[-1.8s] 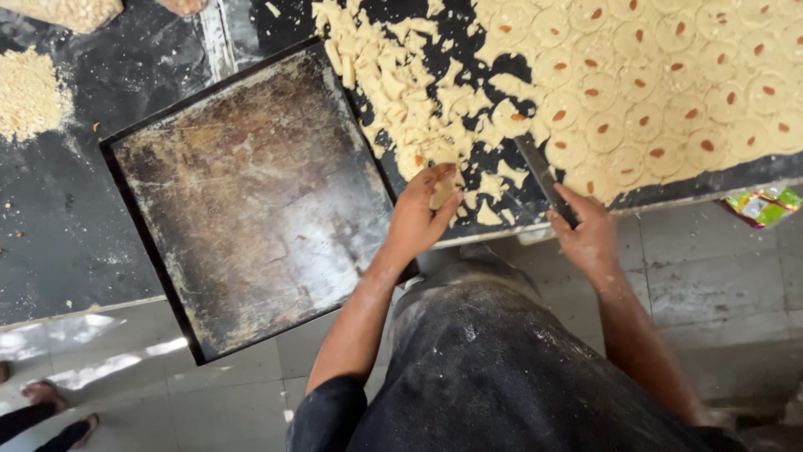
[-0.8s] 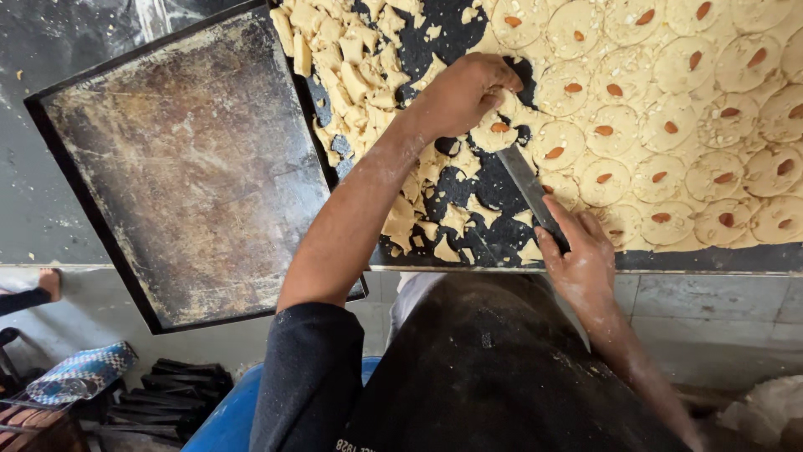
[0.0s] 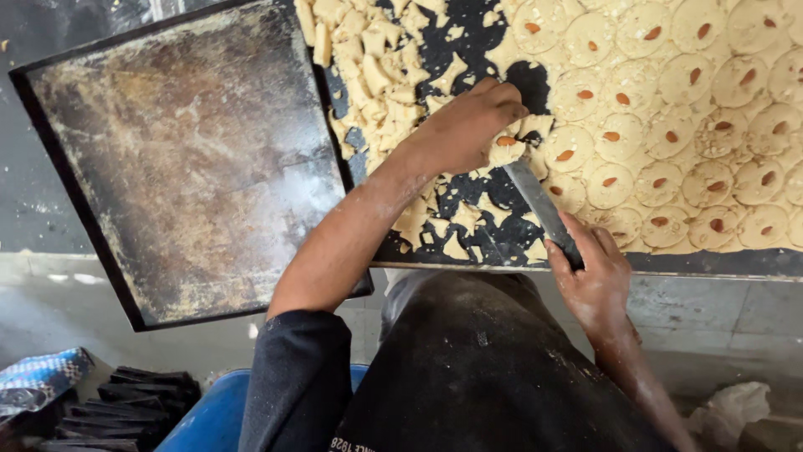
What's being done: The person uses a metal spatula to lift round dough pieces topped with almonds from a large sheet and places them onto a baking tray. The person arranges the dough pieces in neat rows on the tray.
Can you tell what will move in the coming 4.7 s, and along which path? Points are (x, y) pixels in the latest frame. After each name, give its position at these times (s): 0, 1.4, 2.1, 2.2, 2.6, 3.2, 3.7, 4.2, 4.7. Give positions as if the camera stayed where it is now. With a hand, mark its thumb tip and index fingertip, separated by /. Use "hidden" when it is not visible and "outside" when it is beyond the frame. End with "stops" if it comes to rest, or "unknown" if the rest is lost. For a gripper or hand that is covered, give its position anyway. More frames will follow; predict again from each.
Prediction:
long metal spatula: (543, 211) (480, 266) (389, 214) (366, 214) (324, 195) (390, 177) (529, 168) (583, 137) (583, 87)
almond-topped dough round: (504, 147) (283, 247) (305, 249) (310, 252) (304, 252) (306, 260) (347, 260) (384, 260) (389, 250)
left hand: (481, 142)/(524, 111) (337, 253)/(292, 193) (347, 255)/(307, 210) (351, 259)/(314, 212) (341, 262)/(309, 213) (376, 245)/(321, 185) (419, 247)/(378, 182) (404, 266)/(382, 217) (405, 259)/(388, 216)
right hand: (549, 243)/(565, 212) (507, 309)/(505, 270) (415, 270)/(419, 232) (393, 268)/(396, 230) (356, 246)/(359, 221) (400, 228)/(408, 208) (520, 228)/(545, 196) (583, 188)/(598, 158) (570, 120)/(591, 91)

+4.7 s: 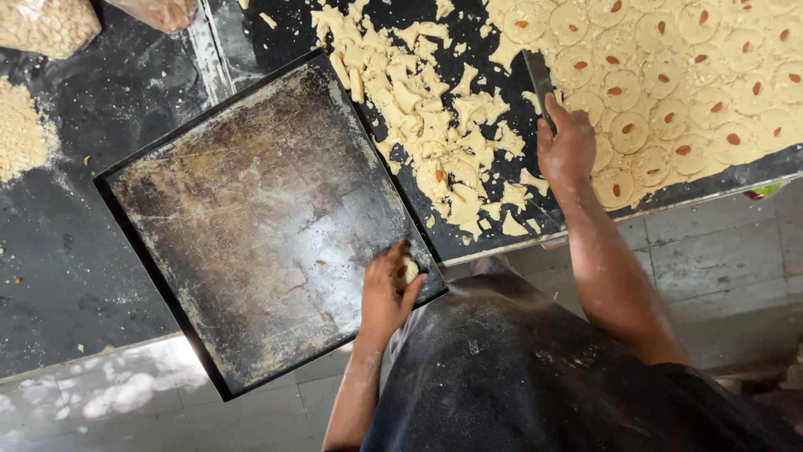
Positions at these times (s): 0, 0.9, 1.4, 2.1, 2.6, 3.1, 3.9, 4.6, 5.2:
long metal spatula: (543, 94) (505, 205) (480, 213) (453, 220) (460, 217) (523, 102) (510, 76) stops
almond-topped dough round: (408, 270) (343, 294) (343, 294) (343, 294) (343, 294) (343, 294) (362, 290) (342, 292) (342, 292)
almond-topped dough round: (523, 24) (426, 167) (368, 226) (312, 297) (315, 301) (319, 298) (302, 307) stops
left hand: (425, 277)/(401, 241) (389, 170)/(398, 152) (377, 219)/(371, 202) (329, 296)/(306, 267) (337, 306)/(314, 280) (334, 292)/(316, 283) (359, 287)/(348, 276) (406, 257)/(396, 241) (433, 197)/(423, 171)
right hand: (541, 123)/(551, 96) (528, 231)/(526, 203) (534, 230)/(516, 202) (499, 243)/(483, 214) (493, 248)/(490, 220) (534, 144)/(541, 118) (510, 116)/(521, 85) (507, 125)/(521, 93) (510, 123)/(523, 88)

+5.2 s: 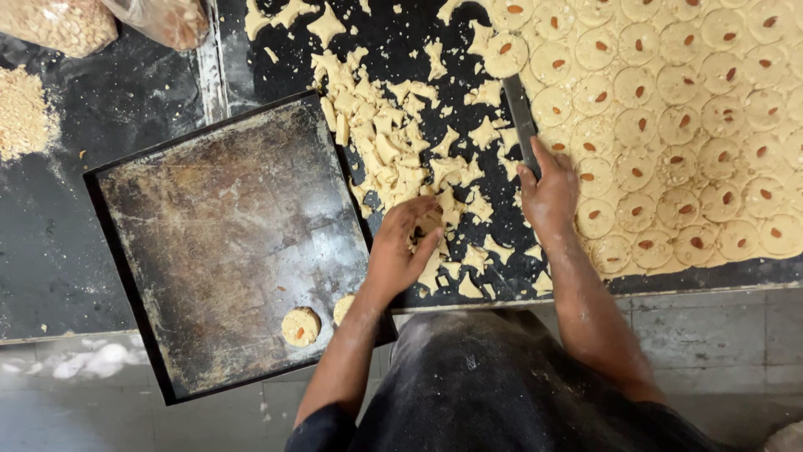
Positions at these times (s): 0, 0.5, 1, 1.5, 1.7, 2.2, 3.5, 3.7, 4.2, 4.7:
long metal spatula: (523, 126) (519, 142) (521, 150) (446, 191) (374, 250) (370, 319) (400, 274) (445, 256) (507, 219) (444, 222)
almond-topped dough round: (504, 54) (512, 60) (518, 64) (391, 122) (292, 213) (260, 343) (247, 347) (247, 347) (247, 347) (265, 341)
left hand: (440, 233)/(433, 206) (500, 102)/(520, 50) (493, 88)/(522, 51) (401, 141)/(406, 92) (324, 208)/(311, 174) (284, 335)/(276, 309) (231, 297)/(225, 297) (241, 283)/(237, 274) (309, 257)/(298, 238) (300, 335)/(258, 316)
right hand: (521, 168)/(536, 137) (514, 183)/(529, 150) (517, 193)/(532, 161) (463, 233)/(463, 200) (402, 282)/(390, 250) (412, 333)/(379, 315) (432, 314)/(427, 285) (473, 302)/(471, 268) (521, 275)/(530, 243) (469, 271)/(472, 246)

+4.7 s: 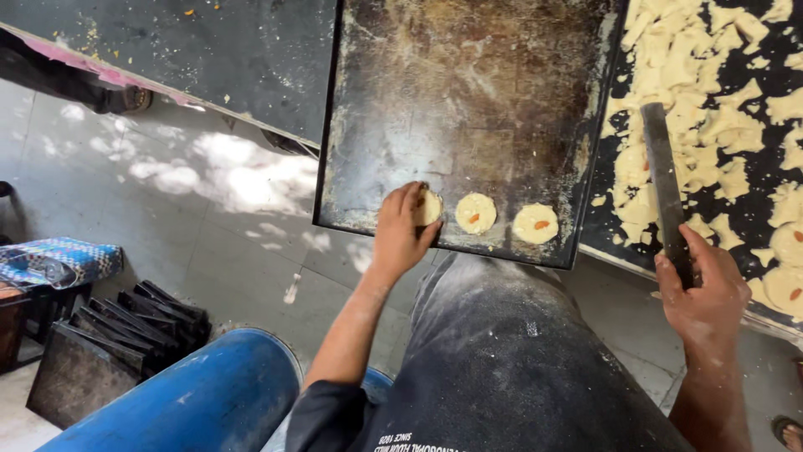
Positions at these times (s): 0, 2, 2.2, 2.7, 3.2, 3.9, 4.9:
long metal spatula: (668, 195) (729, 249) (726, 238) (723, 232) (727, 231) (741, 219) (740, 238)
almond-topped dough round: (427, 207) (431, 181) stops
left hand: (439, 223)/(419, 182) (389, 118)/(392, 111) (427, 93)/(433, 83) (637, 107)/(672, 73) (647, 119)/(651, 124) (638, 146)/(638, 142) (693, 192)/(701, 150)
right hand: (660, 257)/(684, 235) (680, 306)/(725, 286) (676, 292)/(717, 274) (670, 280)/(710, 264) (673, 278)/(712, 261) (682, 273)/(729, 252) (691, 286)/(732, 269)

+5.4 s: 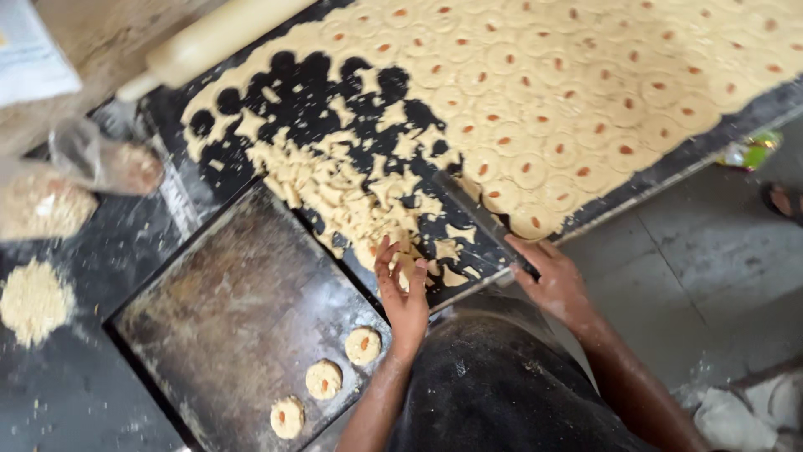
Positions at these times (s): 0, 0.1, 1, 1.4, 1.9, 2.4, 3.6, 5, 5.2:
long metal spatula: (486, 222) (482, 201) (441, 114) (440, 90) (444, 123) (451, 168) (431, 199) stops
almond-topped dough round: (384, 49) (384, 49) (384, 49) (384, 49) (380, 64) (373, 118) (349, 215) (279, 356) (276, 360)
crescent-shaped dough fragment: hidden hidden hidden hidden (396, 47) (399, 49) (402, 55) (317, 307) (316, 313)
left hand: (417, 263)/(388, 241) (412, 264)/(387, 244) (394, 266)/(380, 252) (385, 269)/(369, 257) (393, 262)/(383, 251) (389, 219)/(381, 204) (375, 216)/(369, 210) (330, 325)/(296, 319) (338, 337)/(294, 317)
right hand: (511, 269)/(509, 237) (507, 246)/(506, 215) (455, 157)/(454, 128) (445, 128)/(446, 99) (460, 162)/(458, 130) (471, 200)/(463, 169) (417, 68)/(411, 42) (333, 307)/(323, 286) (343, 309)/(318, 287)

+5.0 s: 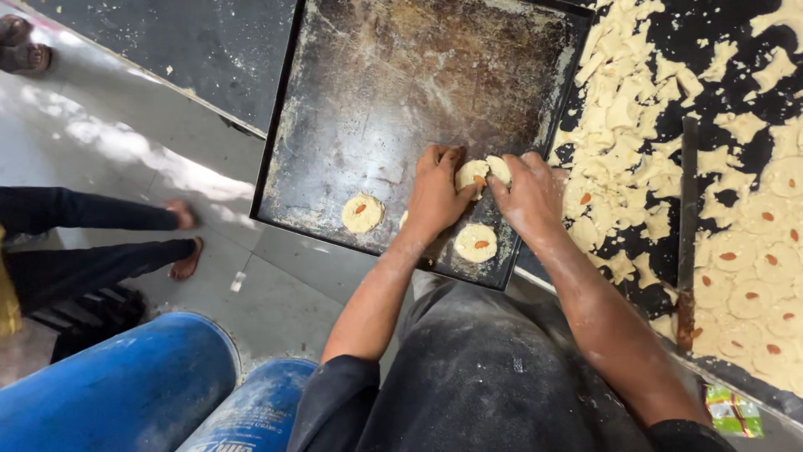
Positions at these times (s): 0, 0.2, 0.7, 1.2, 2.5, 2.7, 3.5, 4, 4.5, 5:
almond-topped dough round: (472, 177) (470, 177) (482, 177) (485, 181) (490, 182) (490, 180) (499, 186) (496, 184) (493, 181) (510, 181)
left hand: (475, 189)/(462, 150) (466, 203)/(465, 147) (479, 201)/(479, 155) (482, 203)/(485, 158) (479, 209)/(494, 156) (484, 205)/(503, 157) (505, 200)/(514, 148) (510, 239)/(512, 169) (468, 176)/(481, 128) (517, 191)/(521, 166)
right hand: (492, 181)/(507, 157) (495, 192)/(504, 152) (488, 196)/(494, 158) (490, 202)/(495, 160) (547, 193)/(561, 163) (586, 222)/(601, 201) (587, 295)/(602, 272) (586, 302)/(602, 281) (647, 302)/(673, 298) (653, 298)/(672, 291)

